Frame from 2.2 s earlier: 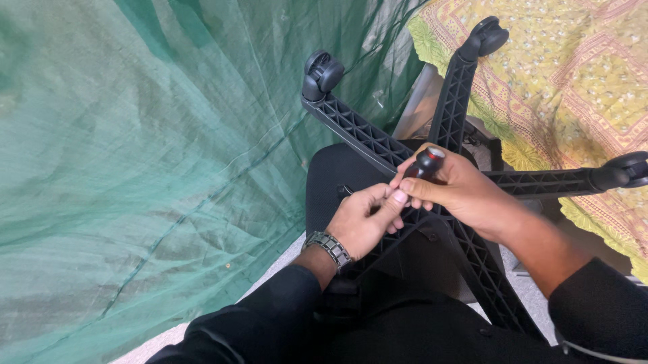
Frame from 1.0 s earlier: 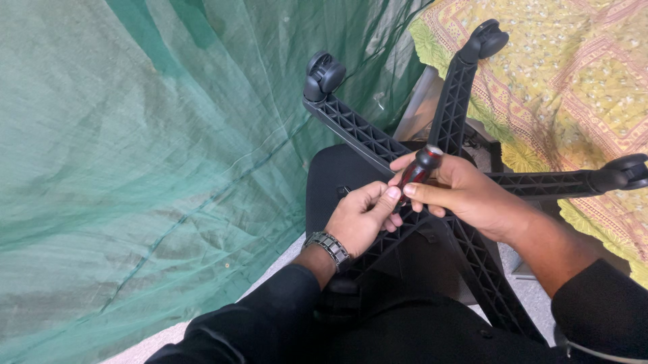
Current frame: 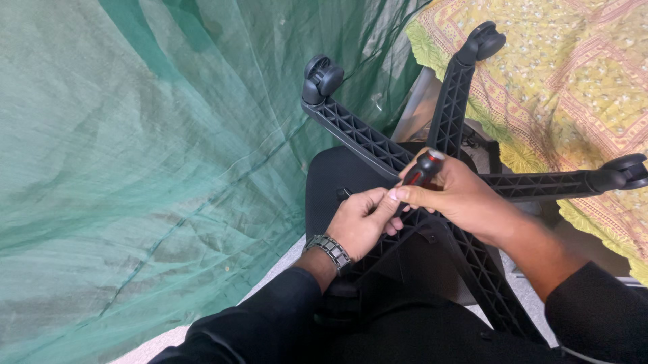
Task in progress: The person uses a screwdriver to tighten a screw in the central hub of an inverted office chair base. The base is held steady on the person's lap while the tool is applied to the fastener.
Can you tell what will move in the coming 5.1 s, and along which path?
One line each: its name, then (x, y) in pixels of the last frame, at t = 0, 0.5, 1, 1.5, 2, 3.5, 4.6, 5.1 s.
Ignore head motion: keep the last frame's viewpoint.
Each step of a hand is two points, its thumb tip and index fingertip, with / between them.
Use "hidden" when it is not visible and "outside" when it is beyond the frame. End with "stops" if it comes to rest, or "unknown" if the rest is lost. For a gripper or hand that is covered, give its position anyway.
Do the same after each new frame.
black and red screwdriver: (415, 178) (413, 176) (415, 177) (419, 180) (466, 182) (528, 202) (496, 191) (494, 188)
left hand: (398, 194)/(403, 212) (393, 190)/(401, 201) (396, 192)/(404, 205) (393, 192)/(404, 202) (412, 220)/(415, 204) (435, 215)/(442, 197) (467, 208)/(465, 199) (470, 205)/(464, 197)
right hand: (399, 193)/(403, 183) (395, 193)/(405, 182) (392, 188)/(408, 181) (400, 188)/(406, 195) (465, 173)/(468, 169) (544, 192)/(546, 193) (489, 203)/(481, 186) (478, 197)/(478, 186)

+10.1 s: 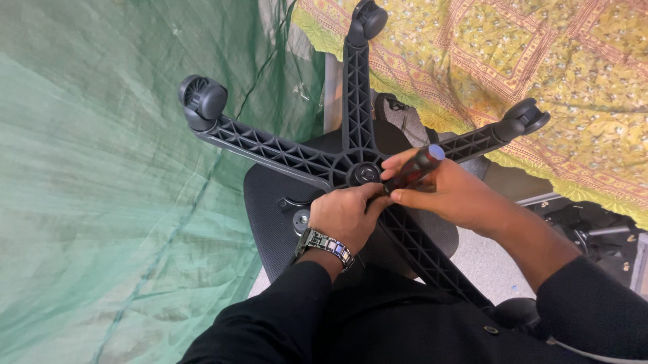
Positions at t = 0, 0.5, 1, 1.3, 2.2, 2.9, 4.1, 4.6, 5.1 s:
right hand: (391, 193)/(384, 169) (389, 192)/(383, 176) (393, 194)/(399, 181) (394, 189)/(388, 178) (393, 193)/(407, 185) (393, 192)/(390, 179) (392, 193)/(395, 181) (392, 191)/(383, 171) (395, 191)/(387, 174)

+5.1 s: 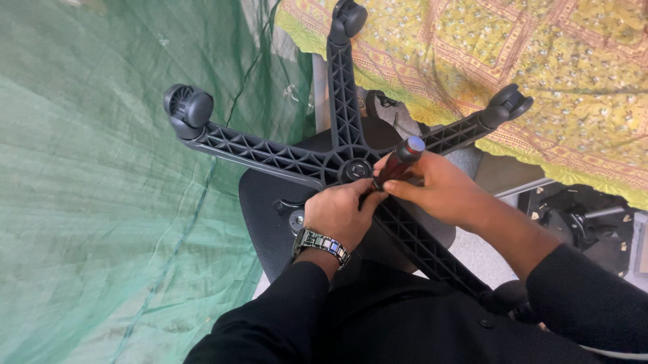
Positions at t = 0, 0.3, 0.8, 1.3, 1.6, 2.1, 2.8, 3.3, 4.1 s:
right hand: (385, 186)/(376, 169) (386, 186)/(377, 170) (387, 191)/(394, 179) (386, 192)/(388, 175) (381, 188)/(393, 177) (388, 191)/(378, 167) (385, 187)/(384, 171) (384, 186)/(379, 171) (381, 189)/(381, 175)

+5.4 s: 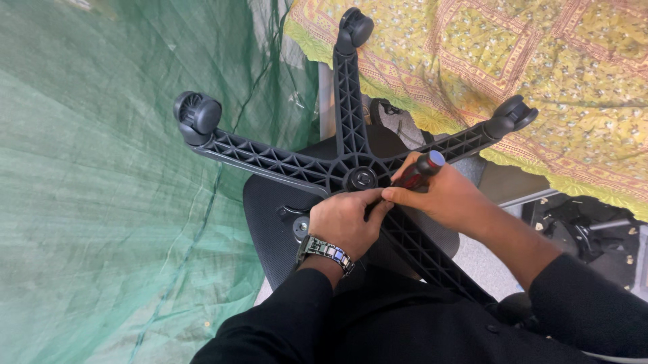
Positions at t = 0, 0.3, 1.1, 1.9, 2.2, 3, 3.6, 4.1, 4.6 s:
right hand: (389, 196)/(399, 186) (390, 198)/(388, 184) (394, 195)/(390, 182) (395, 196)/(388, 183) (396, 198)/(385, 178) (390, 196)/(385, 180) (391, 196)/(382, 174) (396, 196)/(390, 186) (393, 195)/(402, 186)

